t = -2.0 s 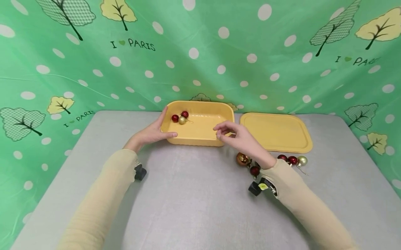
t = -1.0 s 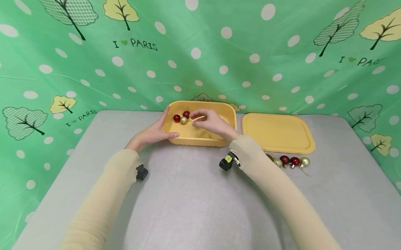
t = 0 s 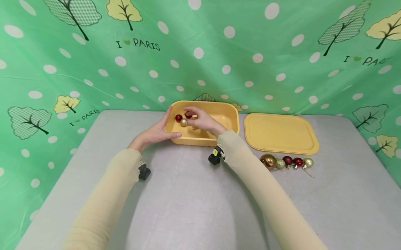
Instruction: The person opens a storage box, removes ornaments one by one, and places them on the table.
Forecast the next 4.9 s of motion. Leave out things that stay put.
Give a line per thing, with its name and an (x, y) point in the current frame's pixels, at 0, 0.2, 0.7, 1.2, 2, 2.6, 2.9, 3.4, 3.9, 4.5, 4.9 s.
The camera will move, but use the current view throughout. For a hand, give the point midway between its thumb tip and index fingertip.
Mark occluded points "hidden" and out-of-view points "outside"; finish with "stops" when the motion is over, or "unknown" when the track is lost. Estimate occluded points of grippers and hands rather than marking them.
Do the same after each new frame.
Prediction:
small pale gold ball ornament: (184, 123) (183, 126) (183, 130) (184, 131) (189, 128) (201, 129) (210, 132) (234, 137) (251, 149) (265, 169) (269, 175)
right hand: (182, 117) (180, 122) (180, 129) (180, 132) (185, 129) (197, 130) (208, 131) (233, 137) (250, 151) (265, 170) (268, 177)

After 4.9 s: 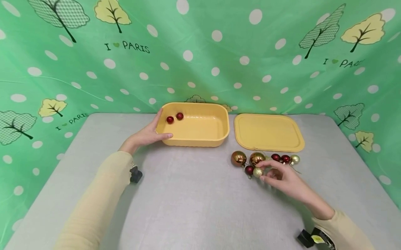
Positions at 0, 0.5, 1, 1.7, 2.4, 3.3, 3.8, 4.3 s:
right hand: (257, 175) (259, 177) (257, 176) (261, 169) (233, 149) (205, 122) (186, 121) (176, 120)

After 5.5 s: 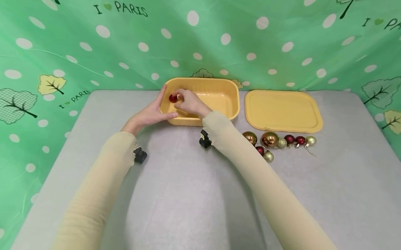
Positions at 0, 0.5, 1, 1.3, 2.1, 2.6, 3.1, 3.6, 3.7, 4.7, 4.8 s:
small shiny red ball ornament: (173, 99) (173, 99) (172, 104) (173, 104) (194, 112) (228, 114) (251, 125) (271, 139) (273, 141) (279, 155) (279, 156)
right hand: (170, 99) (169, 99) (170, 104) (171, 103) (191, 110) (228, 113) (252, 124) (272, 140) (273, 142) (280, 157) (281, 157)

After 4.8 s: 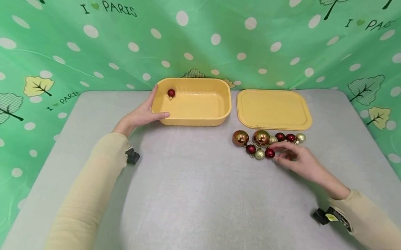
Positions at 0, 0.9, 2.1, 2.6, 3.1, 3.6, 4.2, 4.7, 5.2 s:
small dark red ball ornament: (171, 92) (171, 92) (171, 92) (171, 92) (171, 92) (171, 93) (163, 103) (161, 106) (167, 103)
right hand: (272, 154) (246, 136) (195, 99) (183, 92) (173, 91) (166, 93) (162, 103) (159, 106) (163, 103)

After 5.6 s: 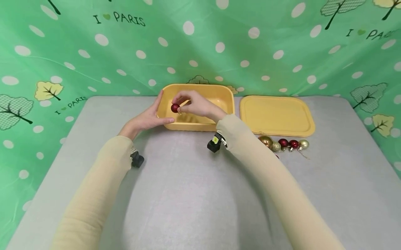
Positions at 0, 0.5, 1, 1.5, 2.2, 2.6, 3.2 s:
small dark red ball ornament: (175, 108) (187, 116) (214, 122) (239, 125) (269, 138) (278, 147) (281, 155)
right hand: (172, 107) (185, 114) (212, 121) (238, 124) (270, 138) (280, 147) (282, 156)

